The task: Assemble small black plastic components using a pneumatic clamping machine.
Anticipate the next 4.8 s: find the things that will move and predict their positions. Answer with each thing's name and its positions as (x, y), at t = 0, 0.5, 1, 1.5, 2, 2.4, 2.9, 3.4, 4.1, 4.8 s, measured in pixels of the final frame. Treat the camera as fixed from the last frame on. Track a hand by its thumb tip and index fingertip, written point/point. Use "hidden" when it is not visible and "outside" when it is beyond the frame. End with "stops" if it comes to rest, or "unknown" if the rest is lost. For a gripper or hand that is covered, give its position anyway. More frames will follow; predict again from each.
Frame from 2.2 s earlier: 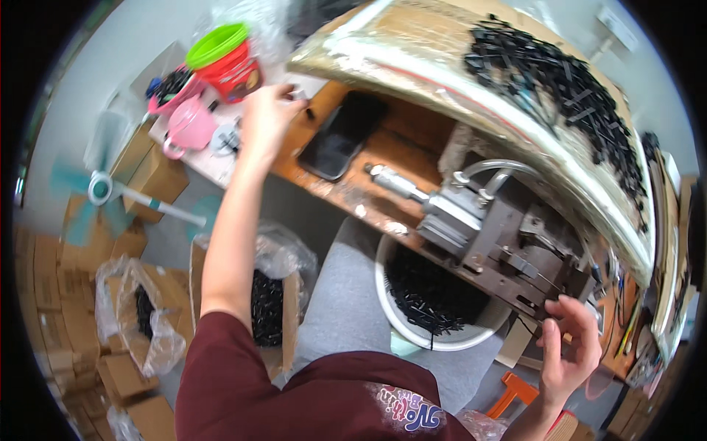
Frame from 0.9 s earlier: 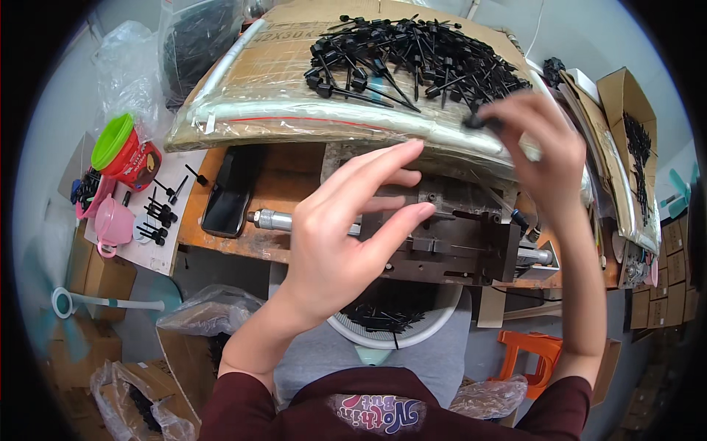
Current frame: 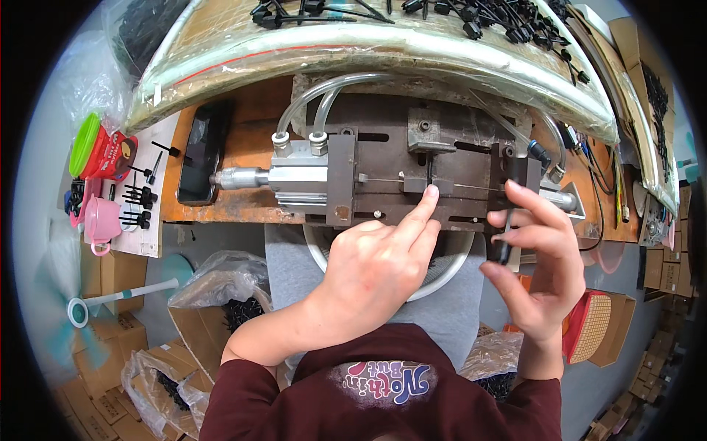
black plastic stem with cap: (504, 240) (430, 195) (436, 203) hidden hidden hidden hidden hidden hidden hidden
black plastic stem with cap: hidden outside (437, 55) (431, 182) (429, 171) (432, 200) hidden hidden hidden hidden
bunch of black plastic stems: hidden hidden hidden (450, 20) (437, 14) (446, 19) (464, 18) (452, 20) outside (568, 79)
black plastic stem with cap: hidden hidden hidden hidden hidden hidden (451, 19) (431, 33) (431, 178) (437, 206)
left hand: (419, 250)/(426, 228) (413, 6)/outside (432, 112)/(442, 65) (418, 261)/(422, 241) (418, 247)/(425, 231) (432, 270)/(436, 248) (466, 38)/(457, 6) (436, 70)/(433, 28) (421, 253)/(427, 235) (427, 161)/(403, 68)
right hand: (479, 266)/(507, 235) (430, 250)/(434, 235) (497, 142)/(507, 112) (471, 20)/outside (464, 23)/outside (473, 31)/(438, 1) (476, 28)/(454, 9) (471, 29)/(449, 11) outside (576, 67)/(557, 43)

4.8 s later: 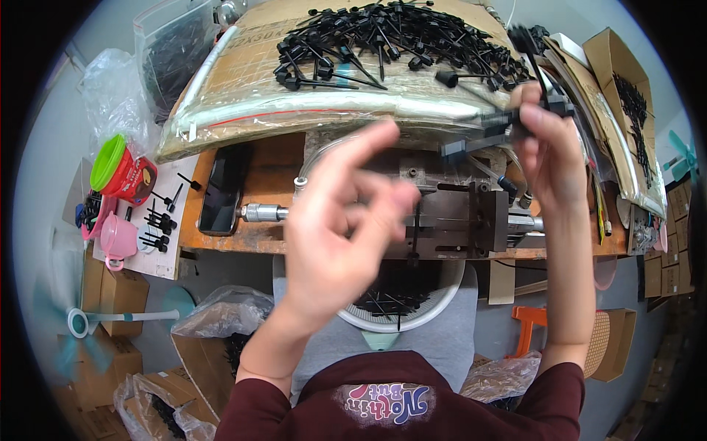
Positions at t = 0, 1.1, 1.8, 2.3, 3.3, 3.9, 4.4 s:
bunch of black plastic stems: (519, 119) (512, 219) (518, 218) (505, 253) (495, 275) (506, 253) (485, 259)
black plastic stem with cap: hidden hidden (418, 257) (416, 213) hidden hidden hidden
left hand: (406, 197)/(389, 131) (410, 272)/(415, 254) (418, 314)/(417, 284) (416, 277)/(416, 254) (410, 273)/(418, 250) (411, 283)/(414, 263) (438, 304)/(442, 257)
right hand: (523, 108)/(510, 90) (527, 218)/(527, 204) (504, 229)/(515, 213) (480, 268)/(492, 250) (481, 273)/(486, 257) (489, 253)/(502, 246) (489, 252)/(485, 245)

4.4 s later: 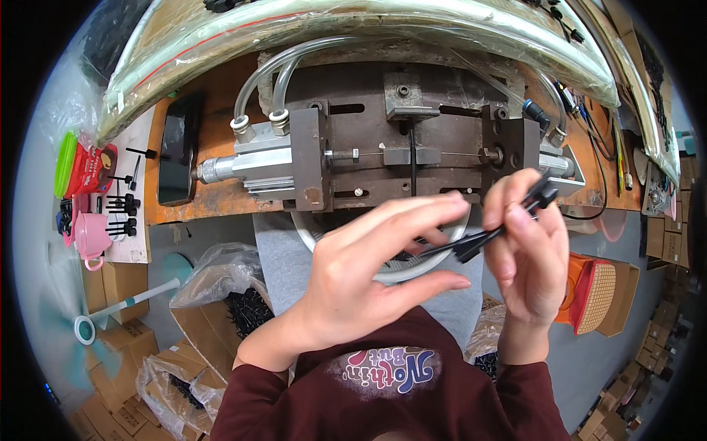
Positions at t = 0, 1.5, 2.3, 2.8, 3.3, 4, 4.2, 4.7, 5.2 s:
black plastic stem with cap: hidden (541, 179) (415, 155) hidden hidden hidden hidden hidden hidden
black plastic stem with cap: hidden hidden hidden outside (328, 103) (418, 157) (417, 148) hidden hidden
bunch of black plastic stems: hidden hidden hidden hidden hidden outside outside outside (560, 98)
left hand: (447, 272)/(453, 211) (416, 237)/(418, 213) outside unknown
right hand: (520, 209)/(513, 197) (502, 215)/(522, 167) (429, 229)/(425, 210) (413, 193)/(421, 150) outside outside outside unknown

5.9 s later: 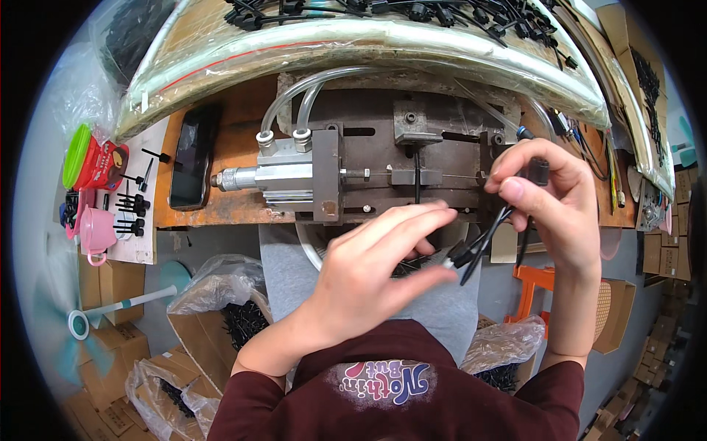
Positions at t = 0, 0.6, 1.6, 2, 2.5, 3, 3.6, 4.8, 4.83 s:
bunch of black plastic stems: (508, 212) (540, 193) (553, 263) hidden hidden hidden hidden hidden hidden
black plastic stem with cap: (470, 248) (418, 178) hidden hidden hidden hidden hidden hidden hidden
black plastic stem with cap: hidden hidden (418, 184) (418, 168) hidden hidden hidden hidden hidden
black plastic stem with cap: hidden hidden hidden (544, 206) (450, 201) (419, 175) (420, 185) hidden hidden
black plastic stem with cap: hidden hidden hidden hidden hidden outside (377, 149) (420, 165) (420, 166)
left hand: (425, 257)/(440, 225) (419, 248)/(418, 228) (416, 257)/(422, 231) (415, 240)/(420, 215) (399, 52)/(399, 23) (389, 3)/outside (364, 219)/(380, 160) (413, 242)/(417, 225) (413, 242)/(417, 225)
right hand: (497, 184)/(495, 168) (546, 164)/(537, 145) (490, 262)/(535, 199) (563, 267)/(553, 180) (442, 252)/(449, 231) (419, 241)/(423, 223) (425, 239)/(426, 218) (438, 7)/outside (436, 6)/outside

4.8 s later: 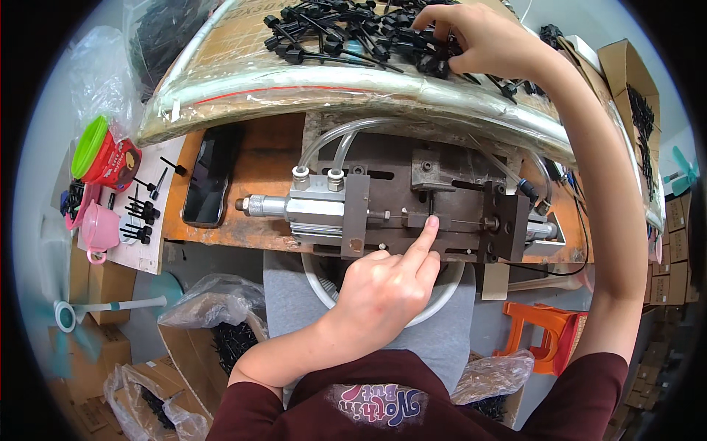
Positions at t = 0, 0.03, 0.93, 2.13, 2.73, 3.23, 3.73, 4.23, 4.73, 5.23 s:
bunch of black plastic stems: (440, 57) (438, 57) (513, 64) (482, 295) (542, 267) (540, 247) (544, 295) (495, 325) (509, 319) (491, 314)
black plastic stem with cap: hidden hidden hidden (460, 294) (430, 214) (427, 249) hidden hidden hidden hidden
black plastic stem with cap: hidden hidden hidden hidden hidden (452, 303) (432, 214) (427, 253) hidden hidden
black plastic stem with cap: hidden hidden hidden hidden hidden hidden hidden (438, 250) (430, 214) (424, 264)
left hand: (420, 278)/(425, 263) (419, 278)/(425, 263) (423, 134)/(400, 60) (449, 313)/(459, 280) (421, 280)/(426, 258) (436, 334)/(446, 308) (425, 278)/(428, 256) (434, 309)/(447, 279) (417, 282)/(425, 257) (441, 329)/(457, 300)
right hand: (461, 63)/(427, 29) (460, 62)/(429, 33) (491, 93)/(486, 75) (475, 279)/(475, 257) (548, 259)/(528, 255) (548, 237)/(523, 237) (514, 272)/(530, 255) (483, 281)/(484, 257) (483, 279)/(497, 265) (481, 272)/(489, 246)

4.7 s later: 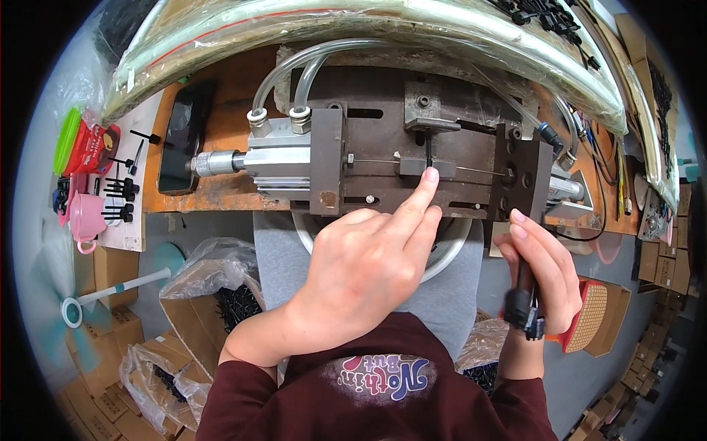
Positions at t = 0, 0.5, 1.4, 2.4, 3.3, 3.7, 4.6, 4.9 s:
bunch of black plastic stems: (524, 298) (503, 289) (552, 304) (547, 263) hidden hidden hidden hidden
black plastic stem with cap: (429, 160) (421, 223) hidden hidden hidden hidden hidden hidden
black plastic stem with cap: hidden (478, 268) (429, 159) hidden hidden hidden hidden hidden
black plastic stem with cap: hidden hidden hidden hidden hidden (433, 72) (431, 158) (431, 155)
left hand: (415, 242)/(424, 213) (441, 306)/(461, 272) (424, 247)/(436, 213) (425, 242)/(429, 216) outside (409, 182)/(442, 122) (421, 241)/(425, 216) (420, 241)/(423, 215)
right hand: (494, 243)/(513, 228) (492, 234)/(504, 204) (513, 253)/(528, 233) (510, 301)/(549, 217) (420, 241)/(433, 214) outside outside unknown

